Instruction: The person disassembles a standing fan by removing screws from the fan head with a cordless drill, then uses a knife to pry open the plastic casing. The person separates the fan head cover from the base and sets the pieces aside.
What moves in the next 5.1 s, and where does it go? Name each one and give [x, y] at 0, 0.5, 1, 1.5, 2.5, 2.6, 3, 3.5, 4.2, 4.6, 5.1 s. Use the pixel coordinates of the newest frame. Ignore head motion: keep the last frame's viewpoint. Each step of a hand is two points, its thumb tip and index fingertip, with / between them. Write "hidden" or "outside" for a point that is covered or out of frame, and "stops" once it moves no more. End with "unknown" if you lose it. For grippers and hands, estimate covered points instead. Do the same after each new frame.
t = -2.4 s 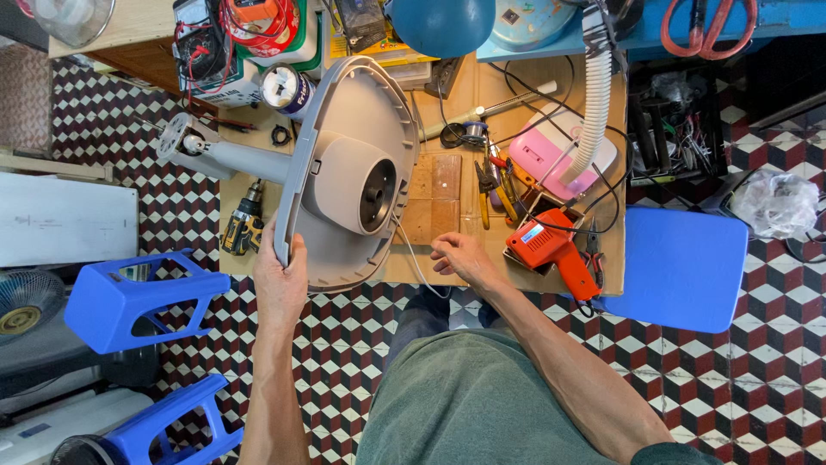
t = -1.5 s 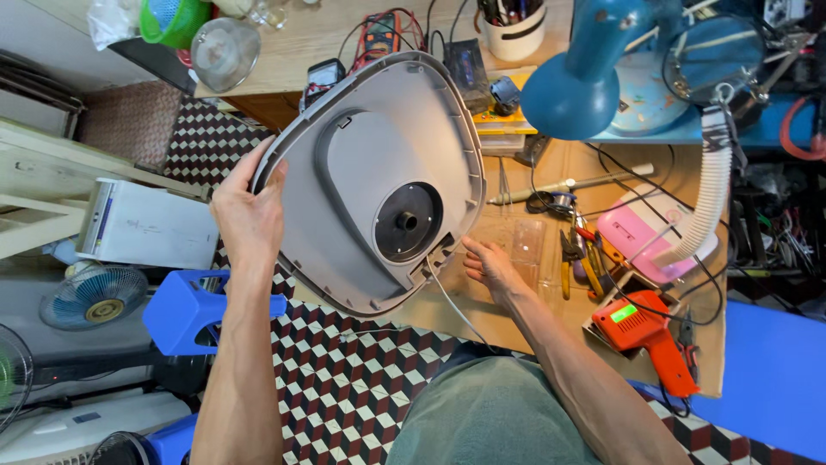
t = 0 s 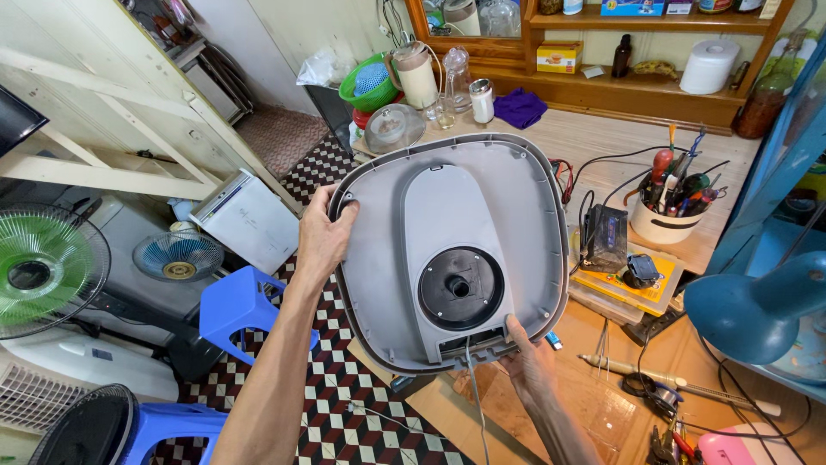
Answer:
grey fan base with pole: [448, 252] [448, 254] [442, 252] [461, 234] [460, 236] [462, 237] [464, 236] [467, 235] stops
left hand: [356, 205]/[347, 192] [362, 210]/[360, 193] [357, 251]/[347, 239] [388, 315]/[398, 317] [410, 336]/[427, 329] [411, 335]/[426, 330] [421, 341]/[430, 335] [432, 348]/[431, 338] [421, 343]/[430, 340] [425, 346]/[432, 339] [430, 353]/[437, 347]
right hand: [511, 324]/[507, 322] [514, 336]/[508, 332] [515, 327]/[510, 323] [518, 313]/[510, 308] [517, 315]/[511, 310] [517, 315]/[510, 314] [519, 313]/[513, 312] [522, 314]/[518, 312] [524, 318]/[510, 313] [524, 325]/[512, 318] [532, 331]/[520, 324]

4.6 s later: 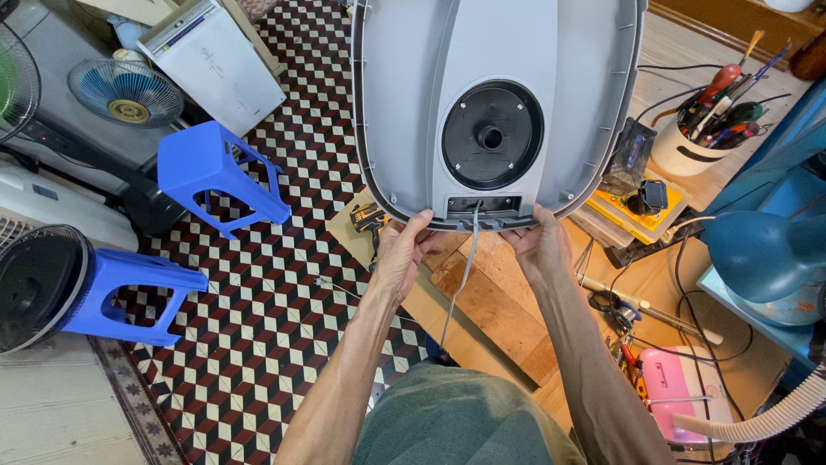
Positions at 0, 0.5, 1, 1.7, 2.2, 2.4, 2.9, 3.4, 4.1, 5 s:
grey fan base with pole: [494, 96] [493, 100] [494, 169] [493, 218] [491, 225] [492, 227] [496, 235] [556, 264] [574, 261] [595, 236]
left hand: [426, 213]/[433, 209] [428, 223]/[436, 219] [443, 100]/[411, 26] [462, 168]/[490, 112] [477, 185]/[505, 141] [471, 186]/[499, 150] [469, 195]/[482, 159] [531, 256]/[548, 223] [556, 246]/[564, 214] [568, 238]/[581, 204]
right hand: [532, 207]/[519, 199] [537, 215]/[525, 207] [544, 248]/[537, 240] [547, 277]/[541, 259] [545, 280]/[539, 265] [543, 284]/[539, 272] [545, 288]/[541, 276] [554, 311]/[559, 299] [590, 369]/[591, 368] [601, 355]/[605, 364]

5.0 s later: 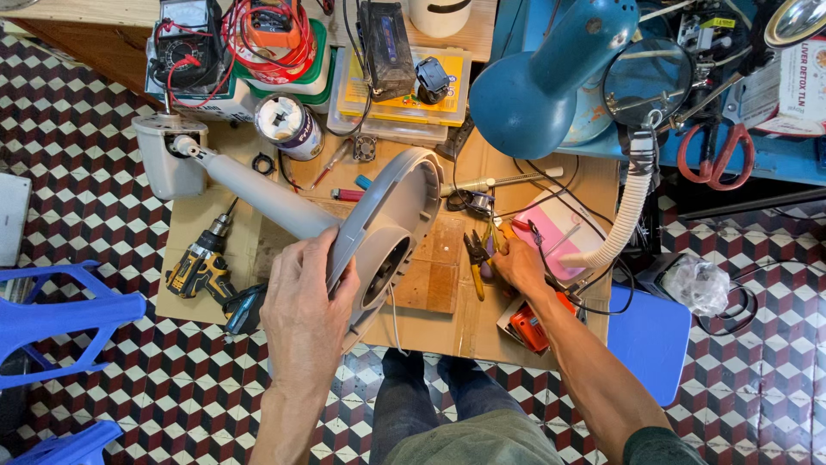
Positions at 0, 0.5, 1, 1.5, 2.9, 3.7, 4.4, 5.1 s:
grey fan base with pole: [370, 245] [373, 248] [367, 256] [365, 274] [365, 275] [370, 269] stops
knife with orange handle: hidden hidden hidden [508, 276] [395, 293] [399, 293] [398, 298] [398, 302]
left hand: [348, 265]/[330, 228] [348, 264]/[329, 229] [345, 267]/[328, 234] [344, 269]/[327, 237] [346, 282]/[325, 241] [345, 280]/[322, 246] [350, 290]/[314, 272] [349, 290]/[315, 275]
right hand: [497, 253]/[504, 256] [506, 248]/[512, 244] [502, 252]/[515, 246] [508, 301]/[501, 291] [412, 316]/[403, 288] [395, 309]/[399, 296] stops

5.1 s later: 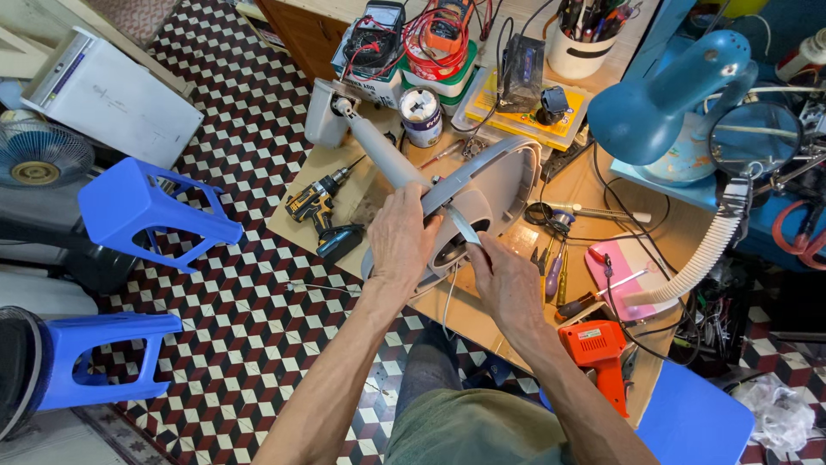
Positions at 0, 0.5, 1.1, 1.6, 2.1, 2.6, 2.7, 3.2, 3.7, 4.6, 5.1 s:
grey fan base with pole: [465, 207] [436, 213] [436, 213] [451, 216] [446, 214] [458, 230] [459, 232] [460, 233] [455, 220] [456, 218] [449, 209]
knife with orange handle: [475, 243] [474, 243] [487, 261] [499, 257] [501, 264] hidden hidden hidden [484, 235] [543, 275] [546, 275]
left hand: [441, 219]/[424, 194] [354, 134]/[380, 130] [332, 25]/outside [449, 185]/[476, 172] [441, 193]/[474, 172] [432, 207]/[454, 199] [438, 228]/[460, 210] [426, 246]/[457, 214] [412, 215]/[443, 194] [400, 264]/[395, 254] [372, 209]/[374, 218]
right hand: [472, 249]/[477, 242] [477, 261]/[482, 253] [488, 277]/[501, 264] [501, 269]/[511, 263] [504, 278]/[512, 275] [486, 209]/[512, 222] [486, 209]/[506, 234] [485, 214]/[492, 245] [478, 224]/[506, 232] [542, 296]/[546, 271] [527, 288]/[532, 277]

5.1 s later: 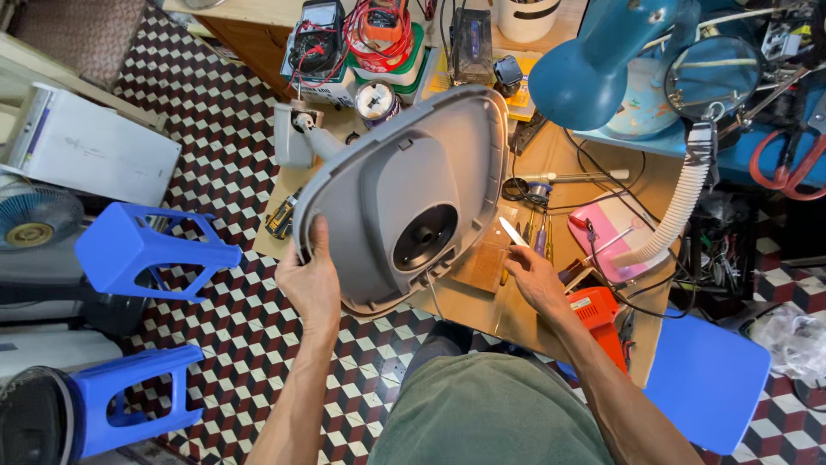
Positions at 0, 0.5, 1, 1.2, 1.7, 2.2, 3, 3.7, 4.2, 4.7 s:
grey fan base with pole: [400, 204] [414, 185] [433, 193] [426, 194] [422, 198] [422, 198] [422, 198] [422, 198] [422, 198] [432, 148]
yellow and black cordless drill: [281, 217] [281, 217] [281, 217] [281, 217] [281, 217] [288, 226] [177, 358] [567, 325] [536, 277] [509, 280]
left hand: [321, 221]/[328, 228] [341, 173]/[345, 194] [370, 201]/[369, 223] [375, 211]/[370, 224] [296, 257]/[312, 256] [316, 239]/[303, 248] [256, 377]/[221, 364] [483, 372]/[478, 349] [365, 222]/[310, 195] [364, 167]/[353, 157]
right hand: [507, 262]/[512, 249] [611, 326]/[632, 313] [599, 329]/[636, 308] [570, 298]/[592, 273] [368, 336]/[363, 305] [338, 325]/[362, 284] [282, 446]/[314, 358] [553, 331]/[539, 315] [512, 282]/[504, 276] [484, 287]/[476, 282]

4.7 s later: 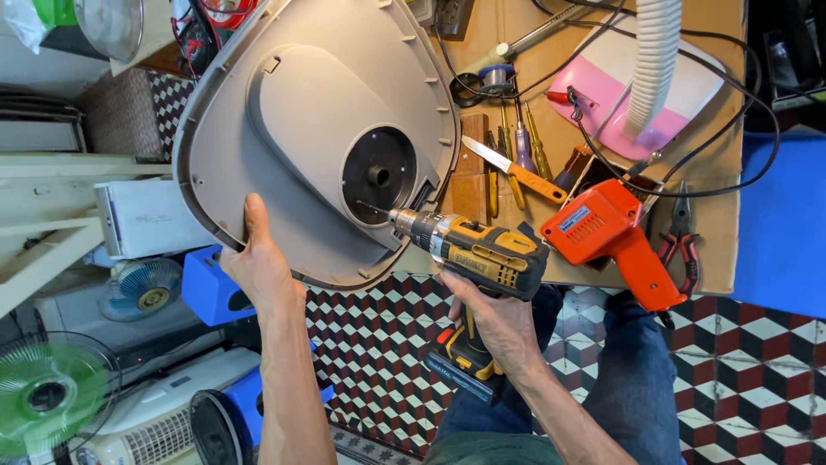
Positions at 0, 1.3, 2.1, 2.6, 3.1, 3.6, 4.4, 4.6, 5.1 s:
grey fan base with pole: [320, 142] [326, 137] [336, 142] [338, 144] [335, 154] stops
yellow and black cordless drill: [480, 258] [472, 233] [486, 253] [489, 256] [493, 258] [532, 272] [530, 258] [520, 249] [519, 248]
left hand: [254, 201]/[253, 191] [260, 197]/[263, 189] [276, 217]/[280, 208] [280, 219]/[278, 208] [371, 283]/[372, 267] [391, 203]/[403, 199] [428, 222]/[434, 209] [424, 207]/[429, 191] [429, 204]/[428, 192]
right hand: [448, 279]/[449, 272] [436, 266]/[435, 260] [445, 281]/[445, 275] [448, 285]/[446, 280] [455, 284]/[453, 280] [492, 291]/[487, 285] [496, 274]/[494, 260] [482, 262]/[480, 248] [483, 263]/[483, 252]

